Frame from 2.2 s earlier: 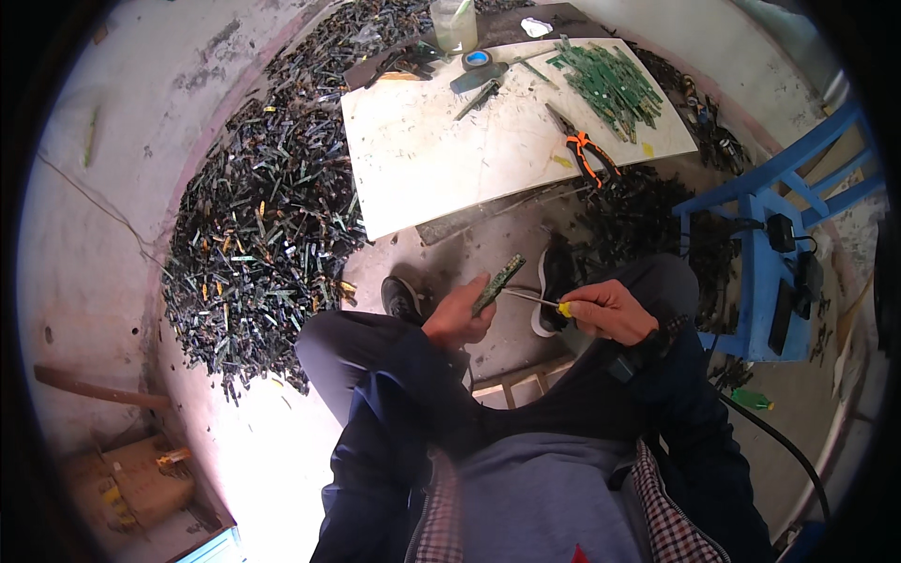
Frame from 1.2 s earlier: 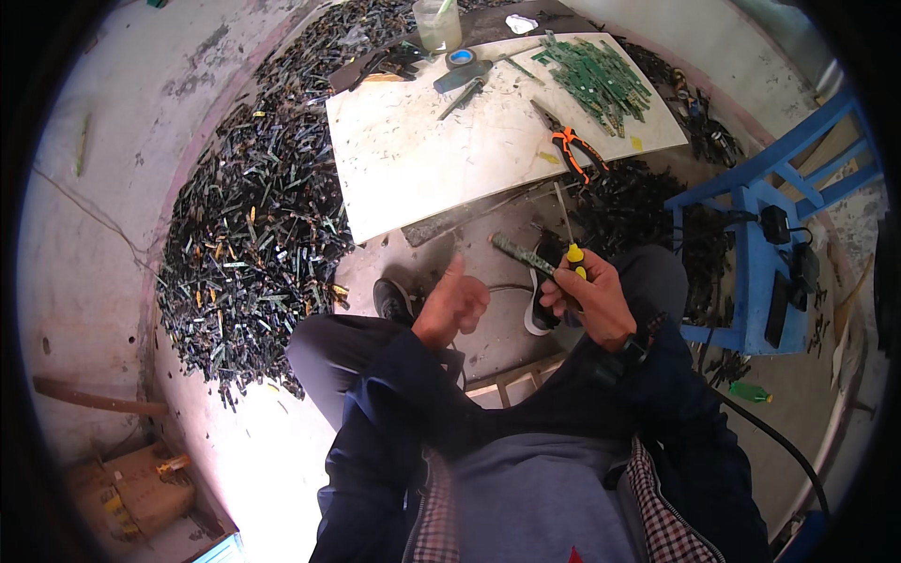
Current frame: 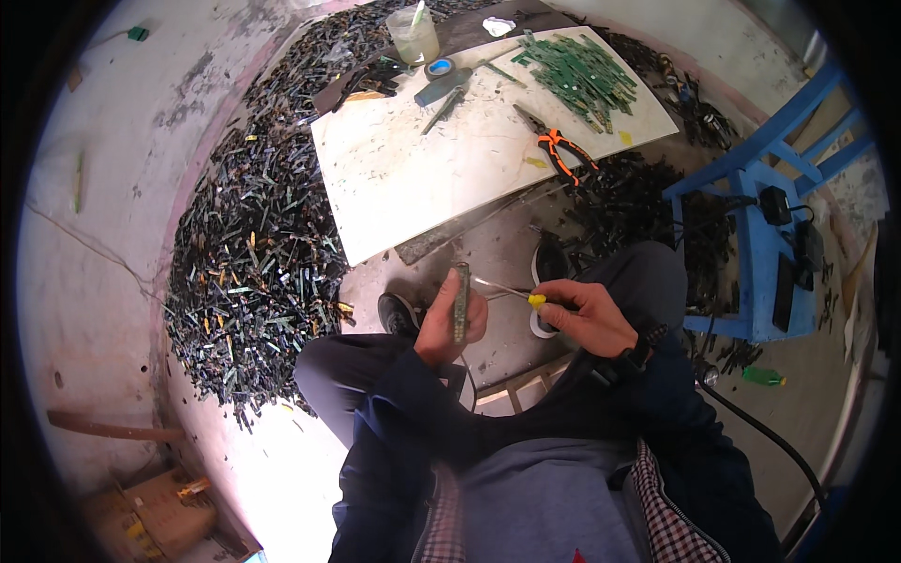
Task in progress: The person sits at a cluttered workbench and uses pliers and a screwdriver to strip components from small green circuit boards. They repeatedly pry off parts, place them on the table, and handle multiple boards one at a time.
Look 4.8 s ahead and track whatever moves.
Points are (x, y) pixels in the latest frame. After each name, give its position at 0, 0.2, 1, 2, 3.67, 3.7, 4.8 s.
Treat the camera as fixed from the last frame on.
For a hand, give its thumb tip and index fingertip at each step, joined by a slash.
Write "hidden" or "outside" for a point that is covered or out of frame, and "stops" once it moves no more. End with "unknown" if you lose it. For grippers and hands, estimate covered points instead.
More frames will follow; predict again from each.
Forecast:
yellow and black screwdriver: (534, 298) (531, 301) (521, 302) (513, 301) (481, 268) stops
green circuit board strip: (460, 303) (458, 302) (456, 302) (456, 289) (451, 249) (452, 248) (431, 251)
left hand: (449, 271)/(464, 318) (448, 272)/(462, 319) (444, 269)/(457, 318) (439, 263)/(457, 311) (417, 236)/(459, 251) (417, 235)/(458, 252) (413, 238)/(442, 265)
right hand: (543, 311)/(537, 300) (541, 311)/(534, 301) (530, 313)/(526, 303) (520, 310)/(514, 302) (489, 280)/(481, 254) stops

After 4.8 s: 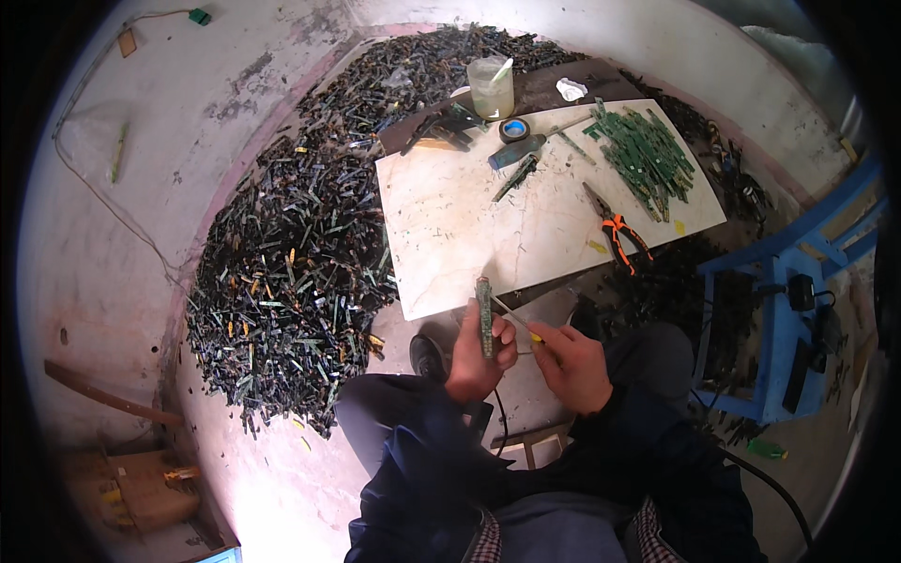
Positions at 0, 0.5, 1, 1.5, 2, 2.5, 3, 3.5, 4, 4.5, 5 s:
yellow and black screwdriver: (534, 336) (547, 324) (540, 326) (538, 325) (520, 309) (519, 305) (515, 307) (524, 308) (528, 306) (526, 308) (515, 305)
right hand: (540, 348)/(534, 327) (558, 338)/(549, 318) (546, 337)/(540, 318) (545, 332)/(536, 319) (543, 331)/(533, 313) (544, 323)/(536, 310) (539, 329)/(528, 313) (531, 320)/(526, 304) (540, 309)/(531, 303) (533, 316)/(527, 304) (534, 324)/(525, 308)

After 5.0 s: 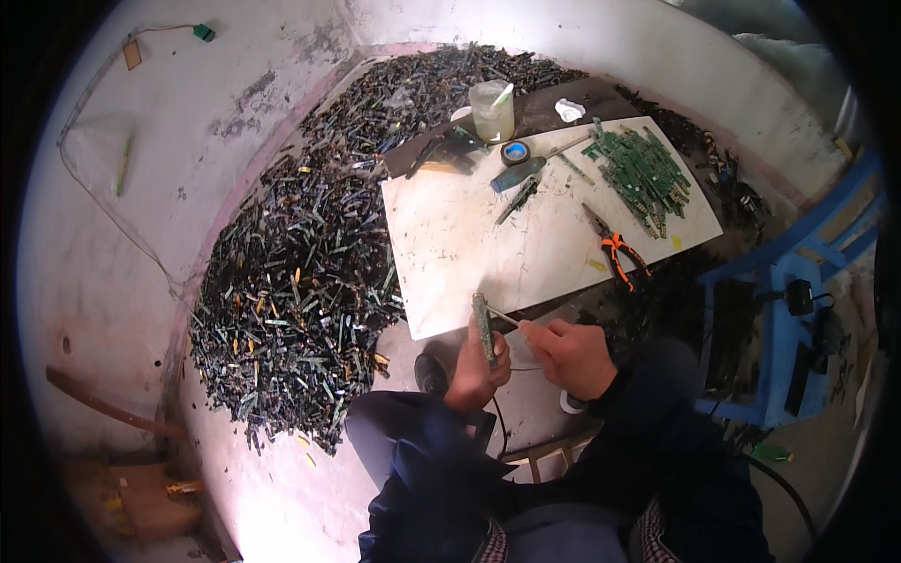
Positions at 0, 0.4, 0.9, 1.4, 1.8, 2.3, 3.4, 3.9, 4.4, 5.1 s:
yellow and black screwdriver: (518, 324) (532, 328) (536, 329) (534, 329) (536, 332) (549, 330) (518, 276) (515, 266) (517, 275) (533, 278)
green circuit board strip: (484, 328) (488, 328) (502, 317) (498, 322) (504, 319) (501, 321) (503, 322) (502, 278) (507, 310) (515, 344)
black plastic board casing: hidden hidden (496, 337) (497, 347) (501, 340) (502, 345) (506, 348) (509, 337) (507, 348) (512, 365)
left hand: (470, 316)/(495, 352) (474, 316)/(497, 352) (480, 313)/(503, 351) (481, 314)/(503, 350) (485, 313)/(506, 349) (484, 315)/(505, 350) (490, 317)/(511, 350) (495, 315)/(512, 352) (495, 317)/(515, 355) (497, 325)/(523, 351)
right hand: (537, 342)/(529, 326) (542, 328)/(532, 323) (542, 332)/(534, 325) (540, 336)/(536, 322) (541, 338)/(536, 324) (557, 331)/(547, 329) (509, 314)/(498, 299) (502, 294)/(520, 296) (522, 290)/(519, 309) (512, 327)/(511, 310)

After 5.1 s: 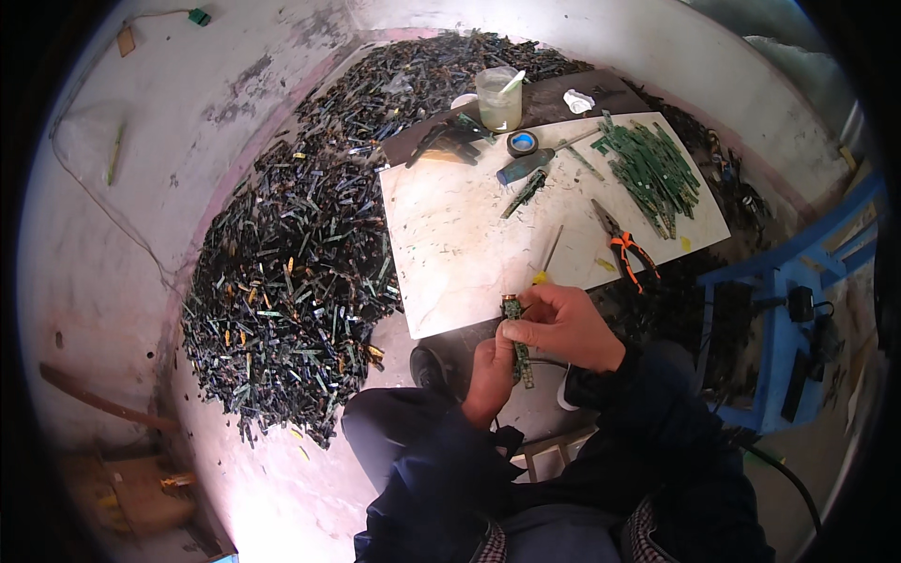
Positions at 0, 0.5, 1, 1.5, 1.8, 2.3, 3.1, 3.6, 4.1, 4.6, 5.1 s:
green circuit board strip: (520, 345) (516, 344) (526, 288) (507, 331) (527, 323) (514, 354) (488, 343) (498, 327) (485, 318) (549, 266) (552, 286)
black plastic board casing: (515, 366) (523, 367) (531, 368) (514, 364) (513, 358) (507, 357) (499, 357) (510, 363) (519, 365) (529, 359) (543, 373)
left hand: (501, 323)/(527, 351) (502, 328)/(526, 359) (518, 331)/(536, 363) (505, 327)/(528, 352) (502, 326)/(517, 368) (493, 327)/(511, 364) (488, 328)/(505, 361) (499, 328)/(509, 376) (508, 332)/(522, 371) (520, 335)/(525, 385) (537, 344)/(541, 398)
right hand: (519, 327)/(517, 309) (524, 336)/(513, 295) (520, 315)/(520, 309) (521, 318)/(515, 301) (535, 324)/(515, 297) (524, 329)/(509, 305) (509, 346)/(511, 305) (509, 335)/(520, 316) (527, 320)/(527, 310) (560, 302)/(542, 307) (563, 329)/(556, 333)

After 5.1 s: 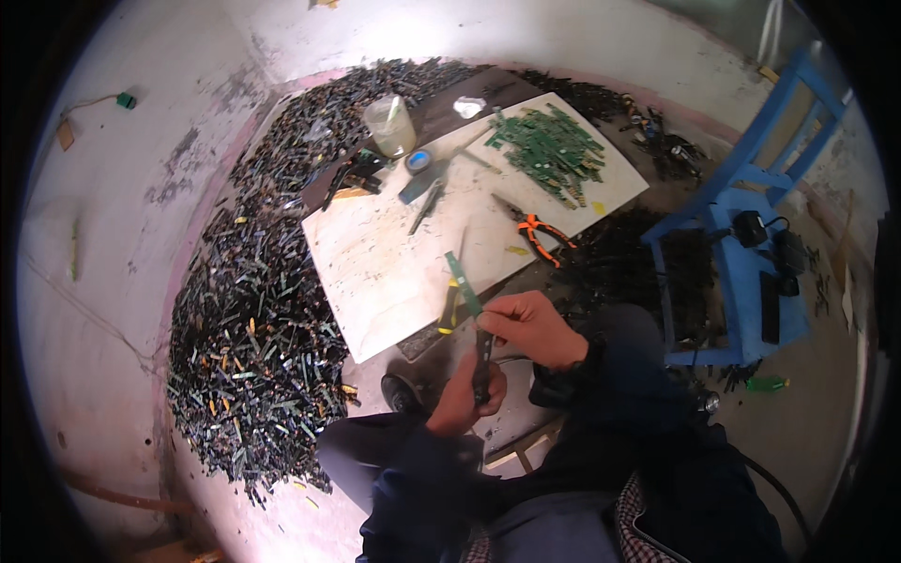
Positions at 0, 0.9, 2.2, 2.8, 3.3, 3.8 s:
orange and black pliers: (529, 225) (529, 225) (533, 235) (537, 322) (529, 331) (527, 332)
green circuit board strip: (465, 286) (547, 286) (480, 338) (460, 333) (463, 335) hidden
left hand: (467, 343)/(487, 392) (448, 348)/(482, 387) (463, 353)/(484, 387) (445, 349)/(467, 382) (448, 348)/(470, 387) unknown
right hand: (483, 323)/(480, 328) (574, 302)/(567, 316) (536, 262)/(548, 238) (553, 352)/(538, 344) (549, 359)/(539, 348) (549, 358)/(534, 342)

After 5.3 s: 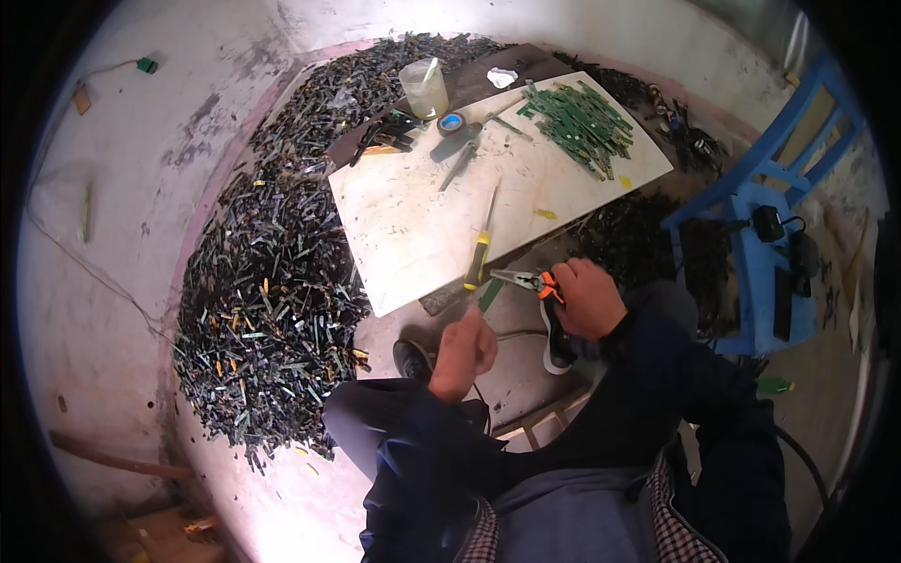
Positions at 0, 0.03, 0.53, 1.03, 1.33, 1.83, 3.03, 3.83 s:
yellow and black screwdriver: (484, 236) (484, 236) (484, 236) (484, 236) (484, 236) (484, 236) (494, 231) (503, 178)
orange and black pliers: (546, 284) (550, 286) (556, 257) (539, 234) (520, 189) (542, 177) (533, 174) (533, 174)
green circuit board strip: (487, 297) (490, 297) (498, 299) (514, 291) (490, 273) (421, 254) (456, 263) (460, 262)
left hand: (471, 308)/(479, 346) (472, 309)/(480, 346) (478, 312)/(489, 350) (492, 310)/(504, 353) (473, 307)/(490, 346) (412, 282)/(435, 309) (443, 287)/(462, 328) (450, 286)/(469, 323)
right hand: (562, 299)/(559, 282) (562, 305)/(558, 288) (551, 278)/(545, 282) (529, 264)/(526, 261) (513, 211)/(526, 202) (541, 188)/(558, 174) (492, 242)/(499, 225) (427, 62)/(442, 51)

